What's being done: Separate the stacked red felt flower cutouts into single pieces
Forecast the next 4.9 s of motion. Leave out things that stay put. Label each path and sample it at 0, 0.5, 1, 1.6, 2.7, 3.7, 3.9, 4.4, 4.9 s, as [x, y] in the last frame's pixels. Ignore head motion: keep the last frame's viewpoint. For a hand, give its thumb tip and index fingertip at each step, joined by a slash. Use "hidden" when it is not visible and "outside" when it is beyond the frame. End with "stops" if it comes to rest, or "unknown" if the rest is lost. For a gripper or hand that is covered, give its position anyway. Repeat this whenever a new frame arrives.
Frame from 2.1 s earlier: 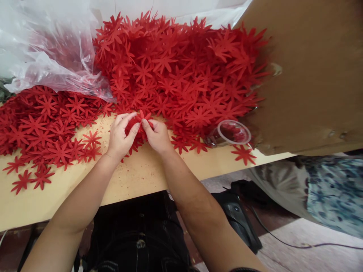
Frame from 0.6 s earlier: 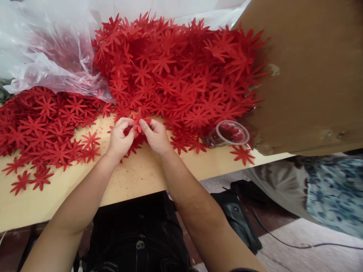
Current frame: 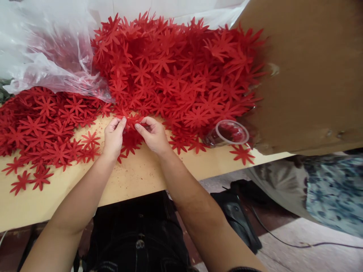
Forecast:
stack of red felt flowers: [131, 122] [115, 121] [137, 121] hidden hidden [121, 124] [124, 124] [127, 126] [132, 137]
bunch of loose red felt flowers: [130, 141] [130, 141] [130, 141] [127, 136] [129, 136] [165, 37] [166, 66] hidden hidden
left hand: [126, 118]/[126, 125] [115, 116]/[114, 121] [129, 122]/[130, 119] [118, 119]/[123, 116] [124, 130]/[128, 124] [119, 125]/[124, 120] [121, 125]/[125, 121] [124, 128]/[130, 124] [131, 136]/[136, 136]
right hand: [134, 125]/[138, 128] [147, 116]/[151, 119] [148, 115]/[150, 116] [122, 148]/[127, 120] [130, 144]/[133, 123] [165, 58]/[165, 47] [157, 81]/[164, 71] [126, 80]/[125, 59] [103, 115]/[100, 113]

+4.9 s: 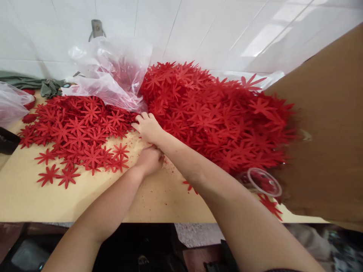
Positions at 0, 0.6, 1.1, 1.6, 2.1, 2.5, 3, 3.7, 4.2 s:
stack of red felt flowers: [161, 156] [148, 141] [148, 151] [144, 147] [145, 148] [148, 148] [149, 148] [150, 151] [148, 148]
left hand: [161, 155]/[163, 156] [151, 137]/[155, 136] [148, 135]/[159, 136] [143, 132]/[158, 129] [145, 128]/[152, 137] [141, 127]/[153, 137] [140, 130]/[153, 137] [138, 132]/[155, 137] [141, 133]/[159, 134]
right hand: [138, 129]/[133, 126] [162, 118]/[156, 116] [150, 142]/[146, 149] [147, 146]/[145, 134] [210, 144]/[196, 146] [264, 171]/[265, 177] [264, 171]/[271, 179] [169, 156]/[160, 143] [149, 148]/[147, 140]

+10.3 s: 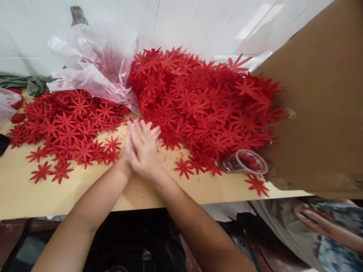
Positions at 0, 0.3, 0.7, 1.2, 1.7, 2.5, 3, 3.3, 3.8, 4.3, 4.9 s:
stack of red felt flowers: hidden [146, 138] [146, 139] [146, 140] [146, 141] [162, 135] [163, 136] [158, 134] [167, 129] [170, 131] [172, 134]
red felt flower cutout: [133, 123] [133, 123] [133, 123] [133, 123] [133, 123] [133, 123] [133, 123] [133, 123] [139, 122] [133, 123] [124, 126]
left hand: [130, 123]/[142, 115] [136, 121]/[161, 120] [139, 124]/[154, 117] [141, 125]/[154, 117] [132, 125]/[149, 123] [161, 138]/[160, 133] [159, 135]/[157, 132] [153, 133]/[152, 131] [136, 127]/[139, 119] [134, 129]/[139, 122] [122, 124]/[125, 116]
right hand: [128, 142]/[134, 117] [144, 129]/[151, 111] [141, 128]/[142, 116] [141, 132]/[142, 116] [139, 141]/[147, 123] [160, 135]/[159, 137] [179, 129]/[162, 136] [159, 135]/[159, 133] [166, 132]/[169, 131] [179, 126]/[170, 133] [182, 125]/[171, 127]

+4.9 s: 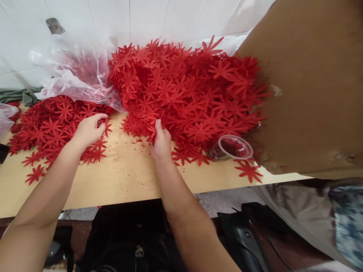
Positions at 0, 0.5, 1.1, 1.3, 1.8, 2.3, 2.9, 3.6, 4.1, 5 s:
stack of red felt flowers: [151, 129] [144, 128] [136, 124] [138, 124] [144, 132] [139, 131] [139, 129] [143, 135] [142, 135] [137, 127]
red felt flower cutout: [104, 127] [97, 144] hidden hidden hidden hidden hidden hidden hidden hidden
left hand: [104, 125]/[107, 118] [137, 128]/[138, 124] [135, 129]/[135, 126] [135, 128]/[135, 127] [145, 132]/[142, 128] [138, 129]/[139, 132] [138, 131]/[137, 130] [143, 132]/[144, 129] [137, 130]/[138, 131] [136, 127]/[132, 131]
right hand: [158, 120]/[150, 123] [147, 124]/[144, 128] [133, 132]/[136, 126] [136, 129]/[140, 127] [150, 123]/[147, 136] [141, 127]/[139, 134] [138, 128]/[139, 135] [150, 124]/[140, 131] [149, 124]/[140, 131] [135, 131]/[139, 131]

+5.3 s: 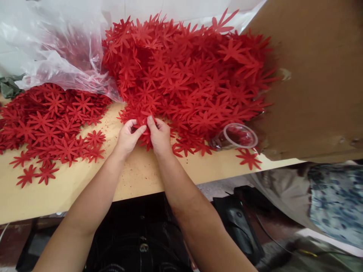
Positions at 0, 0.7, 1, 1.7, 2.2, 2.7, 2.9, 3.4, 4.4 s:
stack of red felt flowers: [143, 125] [140, 120] [143, 124] [143, 119] [143, 121] [143, 119] [143, 120] [146, 125] [137, 128]
left hand: [147, 124]/[142, 124] [138, 123]/[135, 122] [143, 125]/[140, 123] [144, 126]/[140, 122] [142, 124]/[139, 120] [140, 126]/[139, 122] [138, 126]/[138, 122] [143, 123]/[144, 125] [135, 118]/[132, 125]
right hand: [149, 116]/[145, 123] [137, 126]/[141, 120] [148, 117]/[146, 120] [148, 116]/[145, 125] [141, 121]/[143, 119] [142, 120]/[145, 118] [142, 119]/[143, 118] [154, 116]/[150, 119] [151, 117]/[153, 115]

